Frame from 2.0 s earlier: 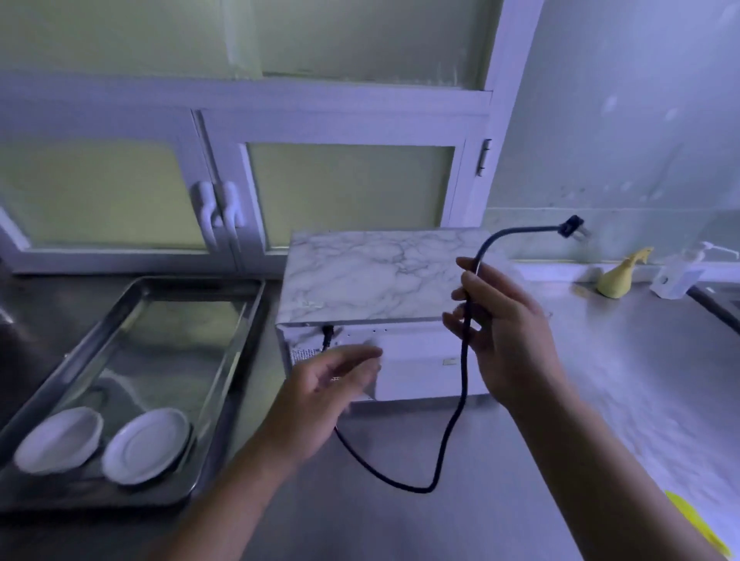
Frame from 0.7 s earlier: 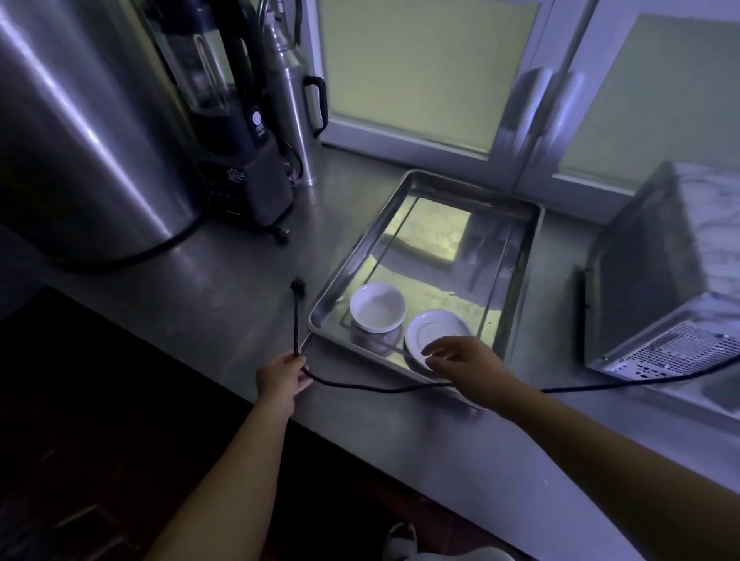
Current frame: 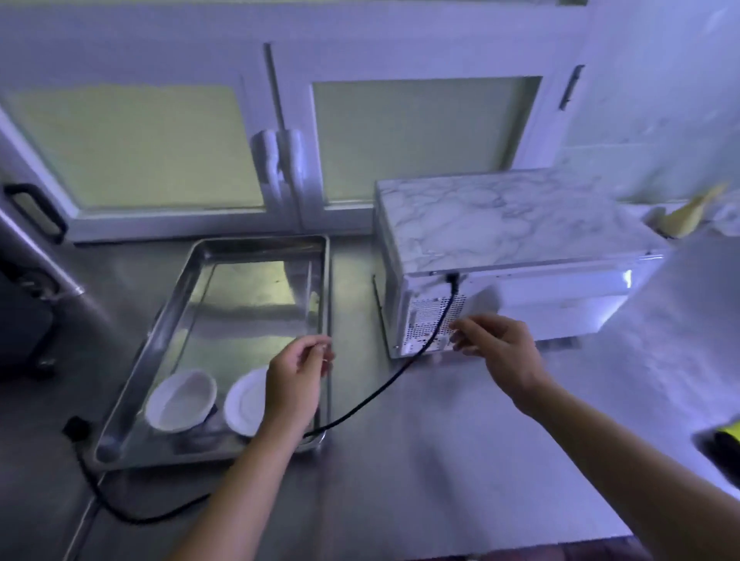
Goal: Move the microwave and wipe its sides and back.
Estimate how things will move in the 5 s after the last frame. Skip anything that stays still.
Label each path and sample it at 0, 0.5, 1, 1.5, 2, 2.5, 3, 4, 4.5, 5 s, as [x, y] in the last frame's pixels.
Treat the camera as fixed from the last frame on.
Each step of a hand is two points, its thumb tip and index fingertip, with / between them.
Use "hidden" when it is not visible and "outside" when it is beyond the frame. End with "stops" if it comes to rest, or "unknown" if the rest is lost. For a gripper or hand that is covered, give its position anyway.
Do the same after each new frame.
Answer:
microwave with marble-patterned top: [509, 254] [509, 254] [505, 252] [506, 264] [512, 289] [497, 324] [499, 314] [496, 269] stops
yellow cloth with black trim: [726, 445] [726, 445] [726, 445] [726, 445] [726, 445] [726, 445] [726, 445] [726, 445] outside [695, 424]
left hand: [316, 351]/[331, 344] [535, 260]/[521, 281] [528, 239]/[491, 267] [512, 258]/[483, 276] [469, 253]/[457, 273] [436, 284]/[402, 275] [432, 297]/[424, 274] [494, 248]/[485, 244] [651, 437]/[643, 442] [653, 439]/[645, 389]
right hand: [462, 324]/[450, 333] [617, 232]/[611, 226] [537, 175]/[540, 177] [550, 182]/[558, 181] [621, 246]/[637, 250] [641, 345]/[660, 346] [638, 350]/[645, 328] [647, 316]/[653, 304] [729, 459]/outside [709, 431]/[705, 424]

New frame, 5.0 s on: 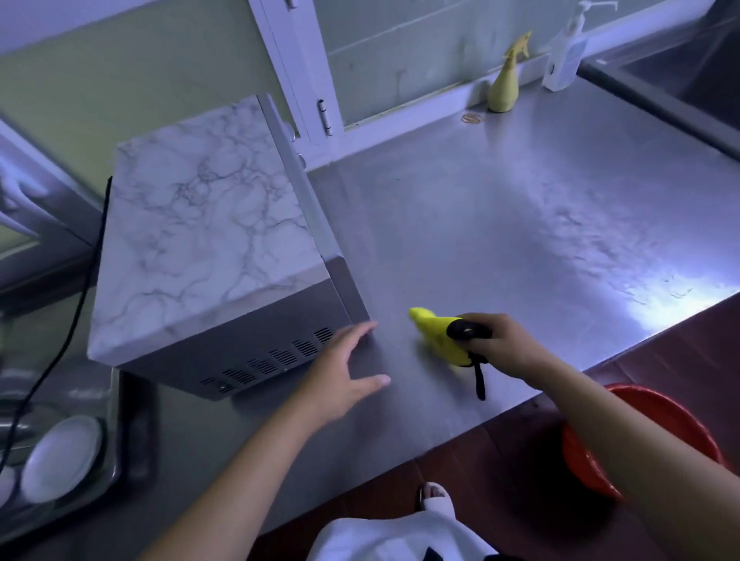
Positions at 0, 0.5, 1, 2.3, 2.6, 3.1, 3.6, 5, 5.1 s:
yellow cloth with black trim: [449, 338] [295, 461] [270, 447] [333, 286] [359, 314] [397, 335] [272, 283] [280, 335] [302, 338]
left hand: [386, 378]/[381, 327] [317, 423]/[322, 391] [210, 304]/[217, 290] [244, 271]/[267, 244] [245, 269]/[268, 241] [242, 267]/[264, 244] [212, 248]/[229, 225] stops
right hand: [460, 340]/[451, 337] [357, 440]/[358, 424] [291, 447]/[305, 428] [341, 294]/[377, 277] [381, 309]/[401, 299] [412, 303]/[430, 300] [270, 284]/[321, 260] [282, 334]/[321, 329] [307, 337]/[338, 334]

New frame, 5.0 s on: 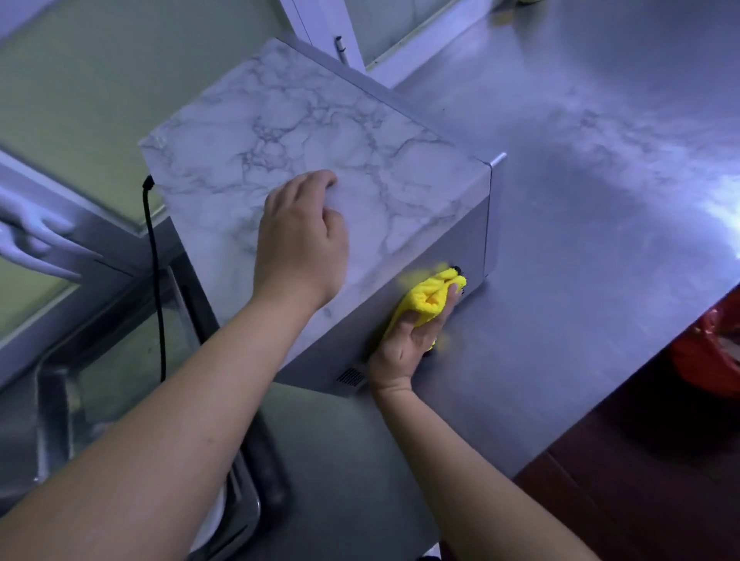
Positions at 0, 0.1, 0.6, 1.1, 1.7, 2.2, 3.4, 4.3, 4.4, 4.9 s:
black power cord: [157, 301] [157, 301] [157, 301] [157, 301] [157, 301] [157, 301] [157, 301] [157, 301] [157, 301] [181, 395]
yellow cloth with black trim: [428, 298] [443, 297] [485, 317] [415, 299] [469, 340] [345, 347] [582, 358] [636, 199] stops
left hand: [320, 208]/[324, 177] [321, 207]/[325, 176] [328, 206]/[329, 180] [313, 211]/[331, 175] [319, 204]/[337, 175] [312, 211]/[341, 182] [345, 203]/[343, 183] [272, 223]/[296, 206] [229, 311]/[255, 290] outside
right hand: [419, 300]/[449, 285] [437, 299]/[463, 289] [478, 287]/[461, 288] [380, 322]/[420, 293] [505, 327]/[447, 321] [316, 368]/[360, 338] [574, 329]/[555, 352] [543, 138]/[539, 157] [456, 140]/[444, 162] [160, 527]/[166, 537]

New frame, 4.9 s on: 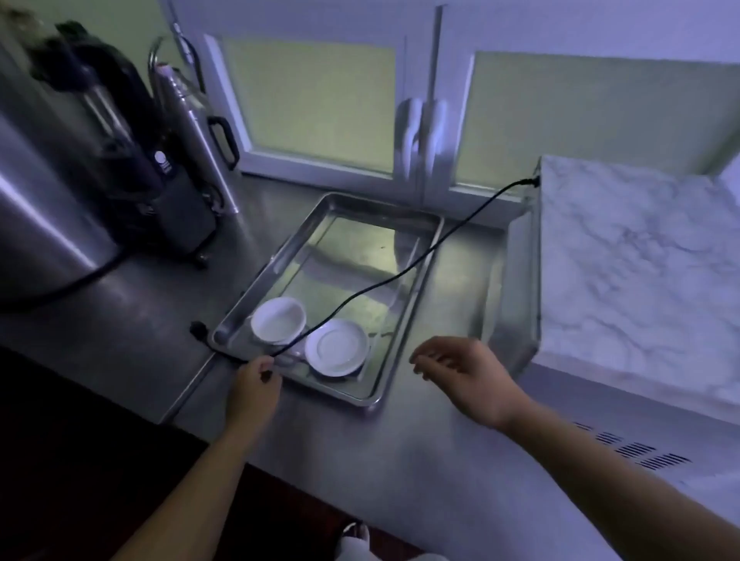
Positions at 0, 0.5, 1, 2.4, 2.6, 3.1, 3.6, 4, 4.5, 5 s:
microwave with marble-patterned top: [636, 312] [636, 312] [636, 312] [609, 315] [611, 321] [581, 316] [576, 319] [577, 320] [608, 359] [611, 337]
black power cord: [370, 288] [359, 289] [366, 270] [508, 302] [520, 305] [481, 285] [462, 260] [435, 231] [496, 267] [492, 262]
left hand: [276, 375]/[280, 364] [258, 362]/[250, 366] [298, 295]/[306, 288] [609, 333]/[574, 309] [649, 331]/[585, 304] [578, 315]/[557, 289] [541, 285]/[522, 265] [493, 243]/[486, 217] [500, 307]/[519, 287] [528, 310]/[528, 295]
right hand: [418, 359]/[413, 366] [357, 348]/[351, 351] [355, 327]/[358, 327] [674, 210]/[683, 202] [661, 193]/[677, 183] [667, 180]/[688, 177] [718, 208]/outside outside outside outside

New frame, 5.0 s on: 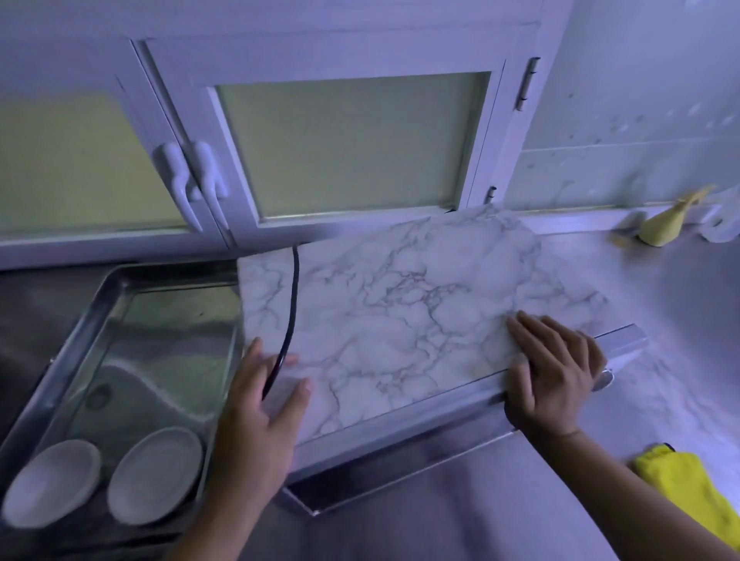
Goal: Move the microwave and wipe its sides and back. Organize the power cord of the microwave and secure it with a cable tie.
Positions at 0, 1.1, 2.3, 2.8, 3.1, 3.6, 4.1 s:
microwave with marble-patterned top: [422, 347] [412, 253] [382, 257] stops
black power cord: [294, 312] [300, 197] [270, 191] [270, 191] hidden hidden hidden
yellow cloth with black trim: [691, 488] [691, 488] [691, 488] [691, 488] [688, 505] [708, 505] [661, 522]
left hand: [309, 384]/[305, 366] [298, 236]/[288, 228] [393, 515]/[406, 513] [552, 534]/[566, 534] [615, 535]/[628, 534] [621, 517]/[629, 514] [633, 525]/[596, 495]
right hand: [521, 352]/[512, 320] [459, 250]/[458, 234] outside/[529, 555] [734, 550]/[733, 530] [707, 497]/[713, 486] [716, 490]/[720, 480] [701, 499]/[704, 482]

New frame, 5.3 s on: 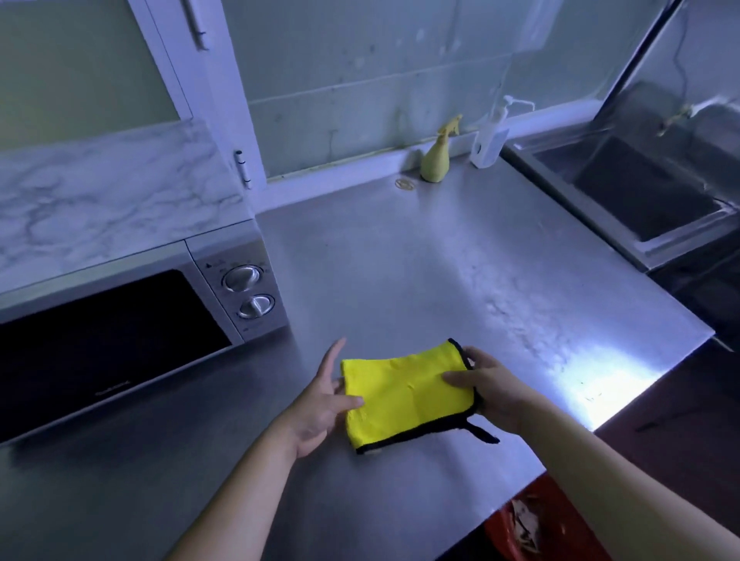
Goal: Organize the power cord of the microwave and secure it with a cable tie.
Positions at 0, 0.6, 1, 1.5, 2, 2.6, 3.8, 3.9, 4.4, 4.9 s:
yellow cloth with black trim: [408, 396] [401, 255] [368, 208] [358, 203] stops
yellow rubber band: hidden [407, 182] [407, 182] [407, 182] [407, 182] [403, 185] [354, 338] [305, 398] outside outside
left hand: [365, 404]/[352, 344] [373, 270]/[371, 242] [334, 211]/[325, 194] [354, 205]/[339, 190] [356, 233]/[335, 220] [353, 245]/[330, 230] [356, 355]/[355, 344] [304, 410]/[304, 404] outside outside
right hand: [442, 376]/[440, 355] [426, 245]/[414, 217] [394, 196]/[388, 178] [361, 202]/[362, 185] [414, 185]/[413, 181] [415, 182]/[412, 185] [359, 335]/[356, 324] [313, 400]/[311, 383] outside outside

